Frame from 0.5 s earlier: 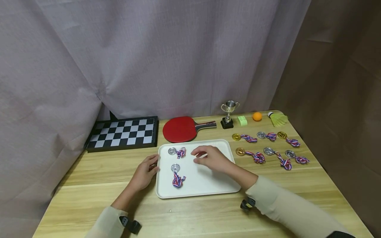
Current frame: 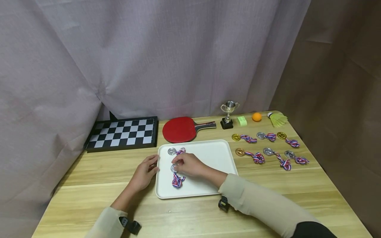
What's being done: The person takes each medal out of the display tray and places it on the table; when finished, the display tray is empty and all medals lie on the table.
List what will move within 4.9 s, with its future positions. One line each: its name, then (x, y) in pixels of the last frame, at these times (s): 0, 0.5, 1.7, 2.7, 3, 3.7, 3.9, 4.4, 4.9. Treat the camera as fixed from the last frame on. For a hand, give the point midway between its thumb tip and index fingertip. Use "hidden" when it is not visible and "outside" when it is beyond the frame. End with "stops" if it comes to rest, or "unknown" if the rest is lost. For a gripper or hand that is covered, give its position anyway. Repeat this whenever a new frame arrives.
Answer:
silver medal with striped ribbon: (176, 176) (176, 176) (214, 166) (246, 173) (246, 173) (254, 178) stops
right hand: (180, 166) (181, 170) (212, 160) (249, 171) (249, 171) (231, 157) (213, 154) (180, 151) (177, 152)

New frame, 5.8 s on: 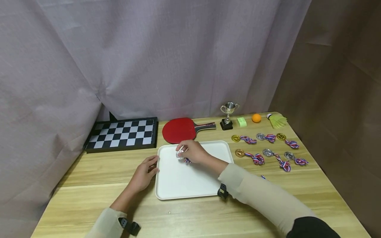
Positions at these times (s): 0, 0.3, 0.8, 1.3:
silver medal with striped ribbon: (183, 157) (195, 158) (233, 163) (275, 177)
right hand: (185, 153) (195, 154) (232, 156) (273, 168)

